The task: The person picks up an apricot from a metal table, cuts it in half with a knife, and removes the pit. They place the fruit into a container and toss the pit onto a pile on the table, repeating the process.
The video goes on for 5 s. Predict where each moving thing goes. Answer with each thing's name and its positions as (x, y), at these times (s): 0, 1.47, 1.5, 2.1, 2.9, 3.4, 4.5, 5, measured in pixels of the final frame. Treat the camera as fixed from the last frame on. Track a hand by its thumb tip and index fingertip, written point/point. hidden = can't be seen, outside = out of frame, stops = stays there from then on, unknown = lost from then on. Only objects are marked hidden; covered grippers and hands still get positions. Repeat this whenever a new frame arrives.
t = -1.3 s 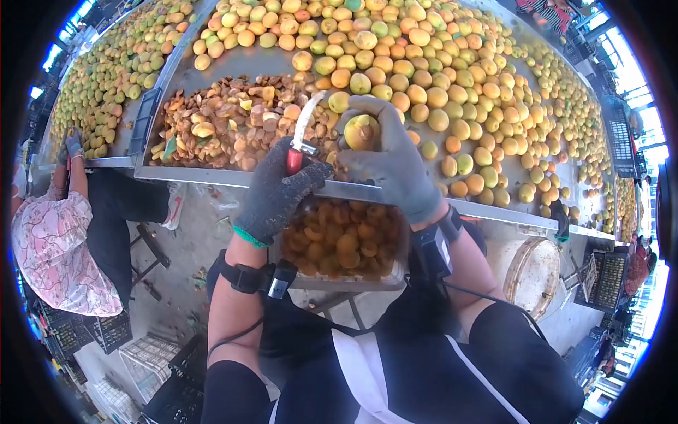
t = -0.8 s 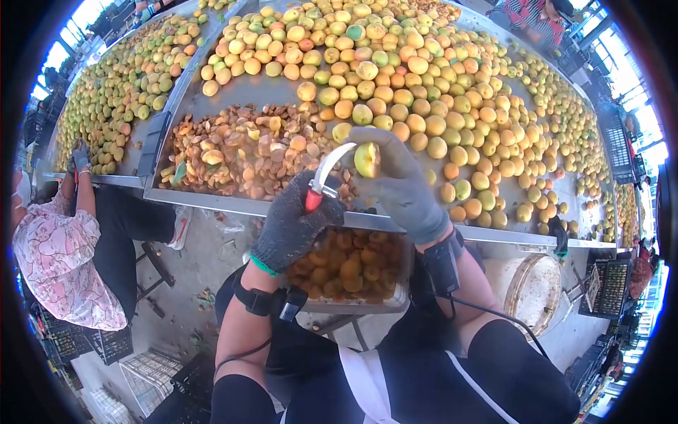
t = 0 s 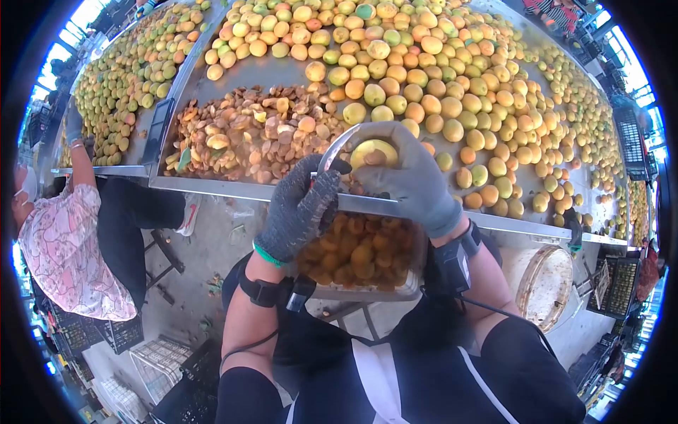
red-handled curved knife: (321, 175) (242, 162) (245, 164) (245, 160) (249, 161) (222, 165) (226, 162) (233, 161)
yellow-green apricot: (374, 158) (324, 224) (325, 224) (319, 226) (314, 207) (313, 205) (317, 209) (319, 210)
left hand: (334, 176)/(344, 171) (236, 140)/(263, 134) (237, 140)/(265, 133) (241, 137)/(261, 117) (244, 136)/(261, 143) (218, 137)/(231, 123) (231, 135)/(241, 108) (225, 138)/(235, 106)
right hand: (357, 174)/(361, 139) (307, 220)/(303, 211) (307, 219)/(303, 212) (307, 207)/(296, 211) (308, 206)/(303, 198) (300, 219)/(299, 195) (305, 218)/(302, 201) (305, 222)/(301, 194)

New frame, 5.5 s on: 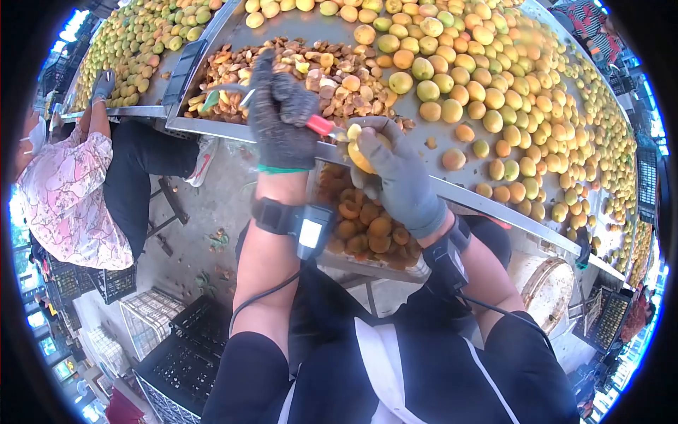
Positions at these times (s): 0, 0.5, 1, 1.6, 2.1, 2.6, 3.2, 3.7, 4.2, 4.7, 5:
red-handled curved knife: (269, 102) (259, 108) (265, 114) (347, 123) (366, 130) (395, 137) (419, 134) (349, 101) (374, 128) (389, 147) (399, 141)
yellow-green apricot: (367, 151) (392, 133) (367, 213) hidden hidden hidden hidden hidden hidden hidden hidden
yellow-orange apricot: (451, 110) (451, 110) (451, 110) (448, 114) (452, 101) (429, 130) (436, 130) (437, 105) (419, 122) (420, 128) (433, 122)
left hand: (261, 70)/(271, 50) (246, 77)/(256, 50) (260, 86)/(265, 58) (372, 109)/(382, 109) (398, 130)/(400, 131) (412, 155)/(408, 133) (411, 163)/(425, 165) (370, 127)/(373, 114) (368, 145)/(368, 107) (377, 164)/(379, 134) (405, 167)/(408, 158)
right hand: (364, 133)/(354, 132) (400, 98)/(379, 118) (364, 224)/(355, 209) (445, 127)/(454, 100) (453, 102)/(450, 78) (409, 135)/(405, 116) (440, 104)/(428, 98) (456, 100)/(434, 80) (410, 144)/(406, 103) (417, 135)/(404, 111) (428, 129)/(423, 89)

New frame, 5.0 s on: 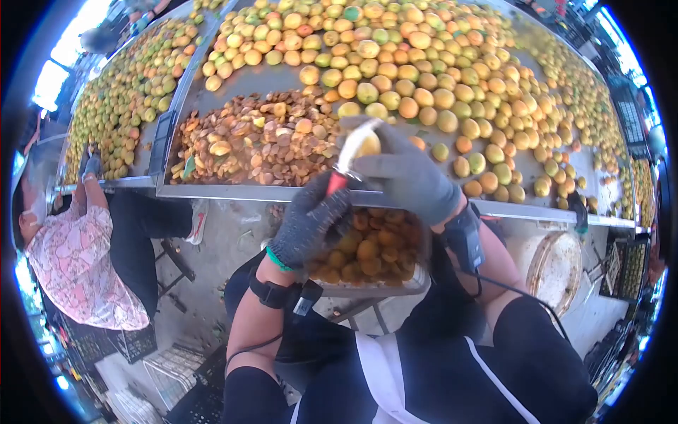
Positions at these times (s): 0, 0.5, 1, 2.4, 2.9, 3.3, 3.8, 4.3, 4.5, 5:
red-handled curved knife: (340, 173) (513, 284) (558, 325) (557, 303) (571, 295) (564, 294) (528, 308) (427, 337) (411, 340) (411, 339)
yellow-orange apricot: (366, 146) (536, 291) (567, 330) (597, 359) (584, 342) (586, 341) (574, 338) (489, 350) (470, 353) (460, 346)
left hand: (349, 194)/(355, 184) (510, 293)/(523, 271) (551, 324)/(563, 315) (549, 306)/(554, 299) (564, 310)/(562, 308) (558, 310)/(556, 308) (527, 326)/(527, 315) (427, 344)/(428, 330) (416, 347)/(410, 330) (415, 351)/(411, 333)
right hand: (356, 156)/(347, 121) (537, 303)/(534, 277) (569, 336)/(567, 323) (589, 367)/(605, 353) (585, 351)/(586, 334) (575, 354)/(596, 331) (567, 354)/(584, 317) (469, 369)/(485, 332) (450, 369)/(464, 340) (439, 363)/(451, 334)

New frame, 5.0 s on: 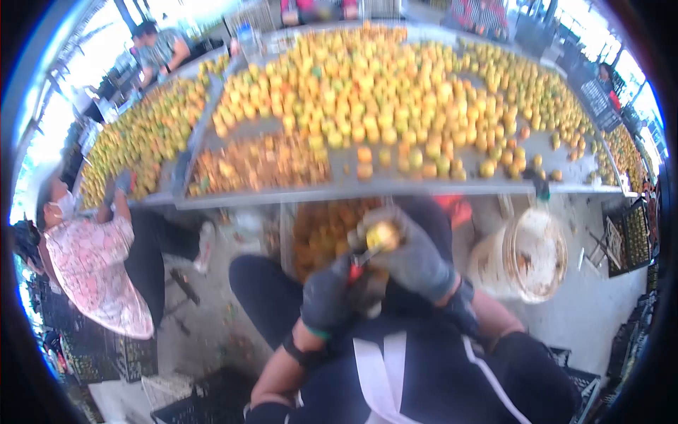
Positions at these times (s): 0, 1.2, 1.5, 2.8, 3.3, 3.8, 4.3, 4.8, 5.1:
red-handled curved knife: (357, 264) (336, 257) (337, 263) (331, 255) (354, 250) (301, 256) (333, 265) (334, 268) (328, 255)
yellow-orange apricot: (382, 237) (362, 232) (360, 235) (346, 234) (357, 227) (373, 206) (363, 245) (355, 249) (353, 239)
left hand: (364, 278)/(355, 257) (336, 262)/(330, 253) (335, 267)/(334, 255) (354, 257)/(351, 247) (357, 265)/(352, 252) (318, 261)/(316, 262) (332, 275)/(331, 255) (320, 275)/(321, 257) (313, 264)/(316, 247)
right hand: (371, 260)/(368, 224) (356, 254)/(350, 217) (352, 257)/(350, 223) (329, 261)/(320, 218) (339, 243)/(340, 212) (385, 200)/(370, 182) (356, 258)/(350, 232) (346, 257)/(345, 235) (336, 245)/(342, 230)

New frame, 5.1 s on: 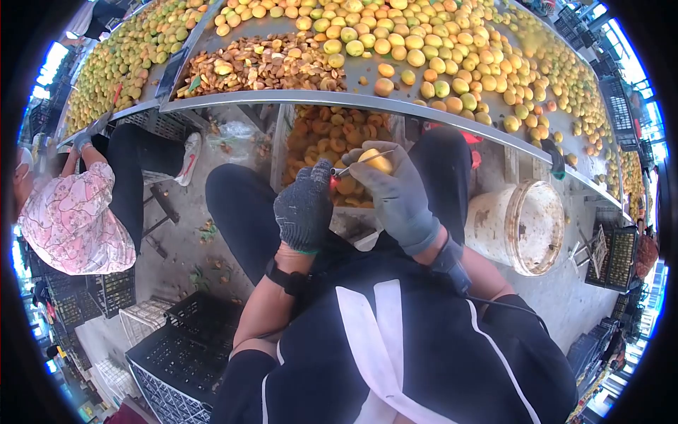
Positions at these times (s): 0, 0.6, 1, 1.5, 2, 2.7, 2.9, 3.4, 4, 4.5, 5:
red-handled curved knife: (336, 177) (338, 170) (332, 183) (338, 184) (337, 166) (338, 173) (336, 183) (310, 161) (332, 179) (338, 184) (335, 167)
left hand: (317, 185)/(323, 165) (341, 182)/(333, 154) (338, 190)/(325, 160) (336, 196)/(325, 172) (323, 177)/(325, 157) (350, 184)/(339, 163) (341, 186)/(330, 173) (329, 172)/(324, 171) (330, 189)/(322, 172) (328, 193)/(326, 172) (314, 178)/(319, 158)
right hand: (355, 166)/(362, 150) (354, 157)/(362, 132) (347, 176)/(352, 144) (355, 171)/(356, 149) (355, 157)/(359, 142) (353, 169)/(362, 128) (352, 180)/(363, 139) (357, 180)/(357, 149) (359, 177)/(366, 146) (360, 179)/(359, 148) (363, 163)/(358, 145)

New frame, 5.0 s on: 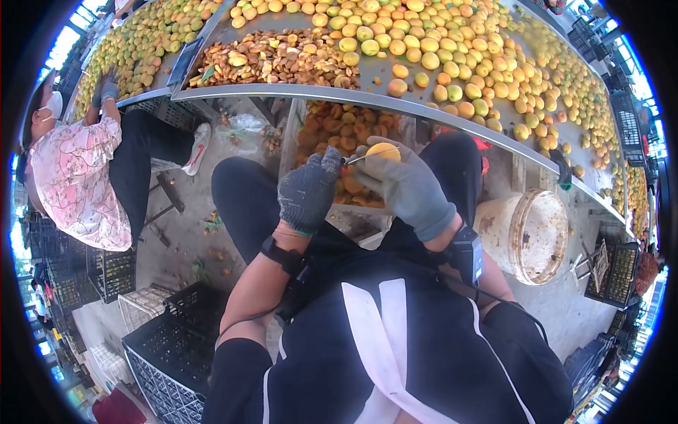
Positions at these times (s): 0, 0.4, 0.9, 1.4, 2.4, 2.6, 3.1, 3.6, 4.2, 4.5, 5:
red-handled curved knife: (345, 163) (351, 157) (339, 146) (318, 146) (324, 152) (319, 155) (281, 147) (294, 145) (296, 151) (311, 145) (318, 148)
yellow-orange apricot: (383, 156) (383, 144) (380, 152) (368, 182) (390, 156) (383, 162) (364, 214) (361, 222) (369, 215) (358, 205) (358, 222)
left hand: (324, 173)/(330, 154) (344, 169)/(343, 154) (351, 163)/(342, 152) (340, 156)/(338, 153) (347, 166)/(345, 164) (344, 170)/(344, 167) (303, 145)/(320, 142) (312, 149)/(329, 138) (326, 148)/(337, 140) (339, 153)/(344, 150) (349, 159)/(350, 150)
right hand: (374, 161)/(370, 143) (374, 152)/(379, 126) (367, 162)/(370, 137) (378, 174)/(361, 162) (381, 174)/(381, 130) (379, 182)/(379, 137) (360, 218)/(348, 192) (349, 212)/(347, 208) (361, 204)/(362, 198) (346, 191)/(339, 181) (359, 204)/(341, 205)

